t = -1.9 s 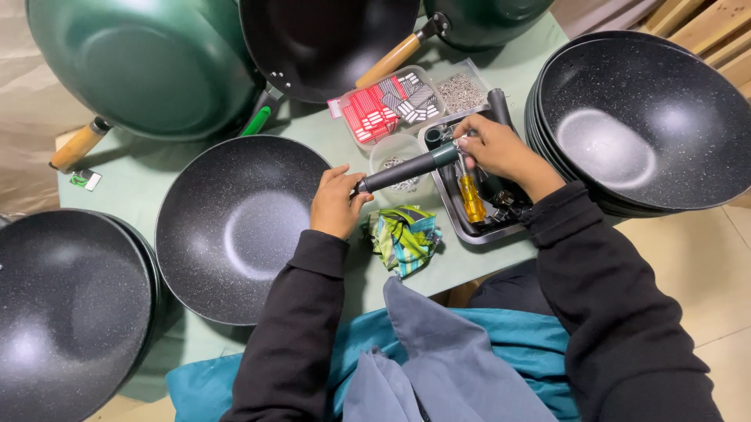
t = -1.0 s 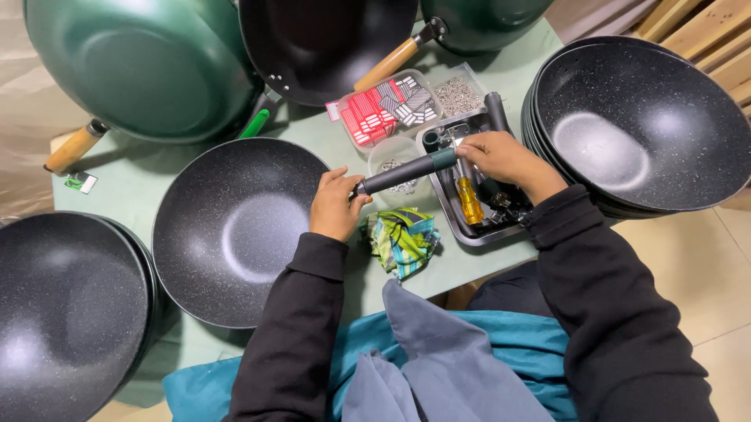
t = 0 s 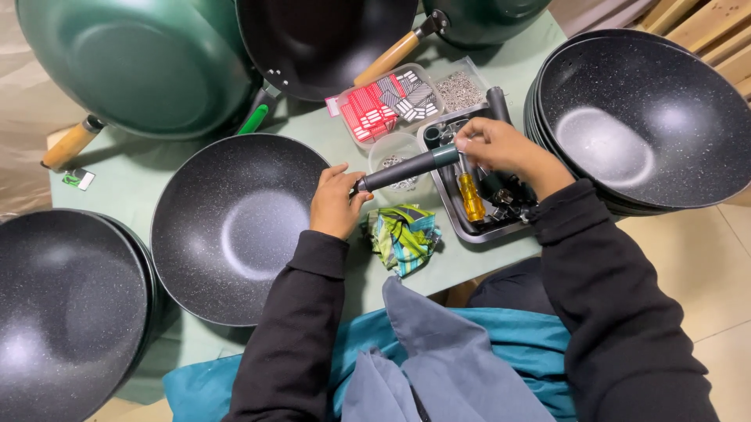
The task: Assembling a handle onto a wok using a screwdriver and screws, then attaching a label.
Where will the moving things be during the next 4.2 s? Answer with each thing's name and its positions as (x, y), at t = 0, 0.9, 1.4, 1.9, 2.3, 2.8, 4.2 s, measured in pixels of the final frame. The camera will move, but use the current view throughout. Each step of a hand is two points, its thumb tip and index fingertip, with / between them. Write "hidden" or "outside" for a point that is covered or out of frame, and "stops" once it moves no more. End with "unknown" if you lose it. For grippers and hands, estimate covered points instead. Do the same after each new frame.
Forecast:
right hand: (459, 144)/(458, 143) (461, 145)/(465, 161) (464, 142)/(462, 152) (466, 158)/(465, 148) (467, 154)/(466, 148) (462, 147)/(458, 143) (474, 152)/(466, 152)

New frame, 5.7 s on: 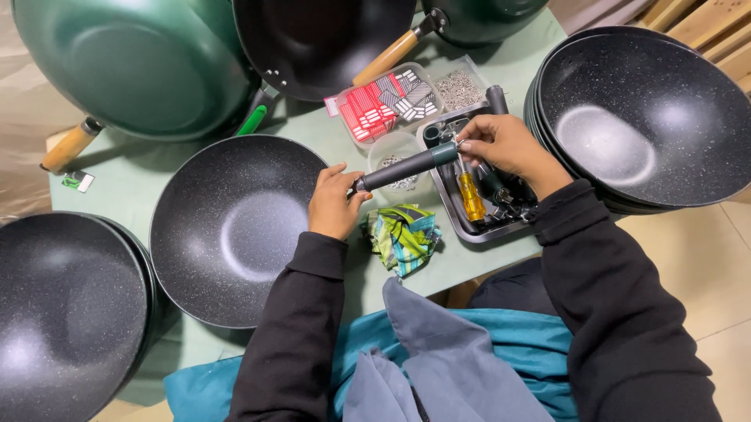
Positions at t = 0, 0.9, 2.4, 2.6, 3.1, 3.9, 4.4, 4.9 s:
right hand: (464, 147)/(460, 140) (462, 156)/(463, 146) (464, 143)/(455, 144) (464, 140)/(461, 149) (466, 152)/(459, 138) (465, 164)/(458, 148) (464, 158)/(458, 146) (465, 165)/(464, 150)

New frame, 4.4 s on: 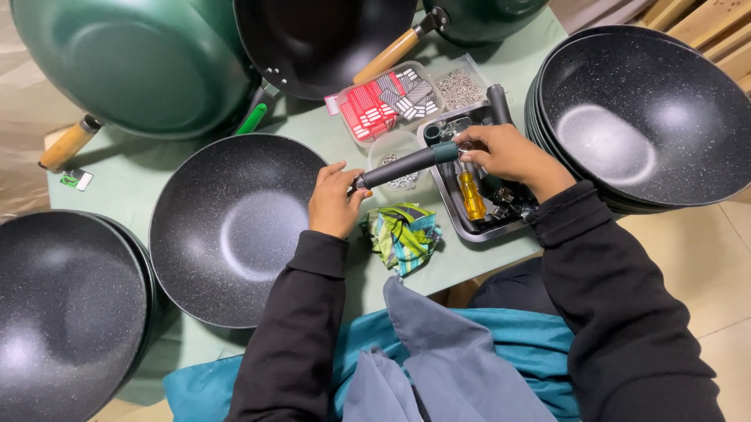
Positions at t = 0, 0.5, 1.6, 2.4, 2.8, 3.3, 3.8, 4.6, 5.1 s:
right hand: (463, 156)/(458, 145) (465, 163)/(464, 148) (457, 156)/(455, 139) (461, 140)/(459, 152) (462, 155)/(459, 138) (466, 151)/(449, 134) (463, 146)/(464, 158) (469, 156)/(463, 142) (462, 161)/(461, 145)

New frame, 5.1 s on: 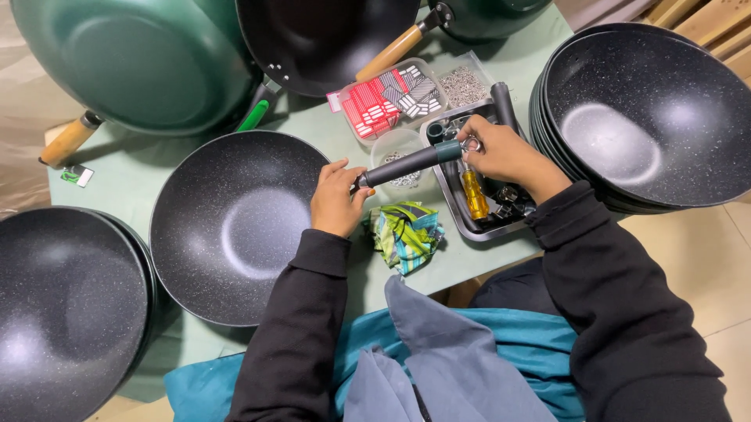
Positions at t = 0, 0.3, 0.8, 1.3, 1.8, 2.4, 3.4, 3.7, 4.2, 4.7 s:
right hand: (464, 158)/(464, 142) (465, 154)/(462, 141) (465, 141)/(466, 149) (466, 144)/(462, 139) (466, 137)/(466, 155) (470, 152)/(460, 133) (468, 157)/(464, 140) (467, 155)/(461, 136) (465, 148)/(452, 131) (463, 140)/(463, 152)

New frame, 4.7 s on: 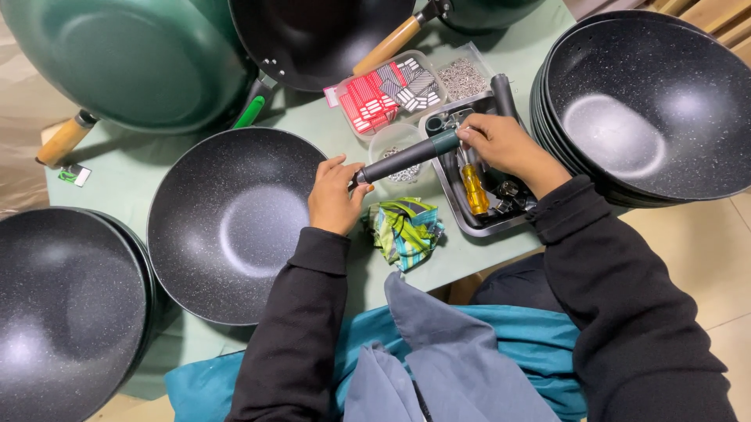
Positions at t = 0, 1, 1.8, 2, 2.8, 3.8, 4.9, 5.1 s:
right hand: (463, 133)/(463, 144) (465, 140)/(458, 125) (465, 135)/(459, 128) (465, 141)/(459, 128) (463, 141)/(459, 129) (464, 133)/(466, 132) (470, 130)/(464, 125) (471, 149)/(462, 129)

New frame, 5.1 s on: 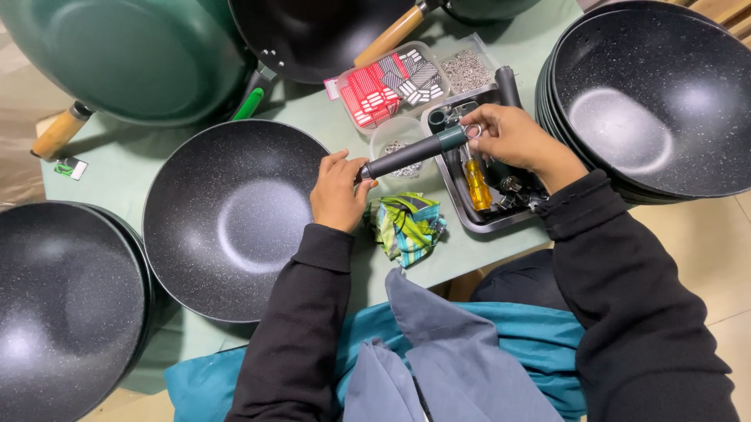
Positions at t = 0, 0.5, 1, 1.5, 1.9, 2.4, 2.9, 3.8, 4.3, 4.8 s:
right hand: (474, 145)/(466, 124) (473, 148)/(464, 130) (472, 132)/(472, 146) (469, 123)/(464, 124) (470, 119)/(463, 129) (468, 118)/(462, 114) (471, 131)/(466, 142) (473, 143)/(467, 124) (467, 123)/(471, 147) (474, 145)/(466, 124)

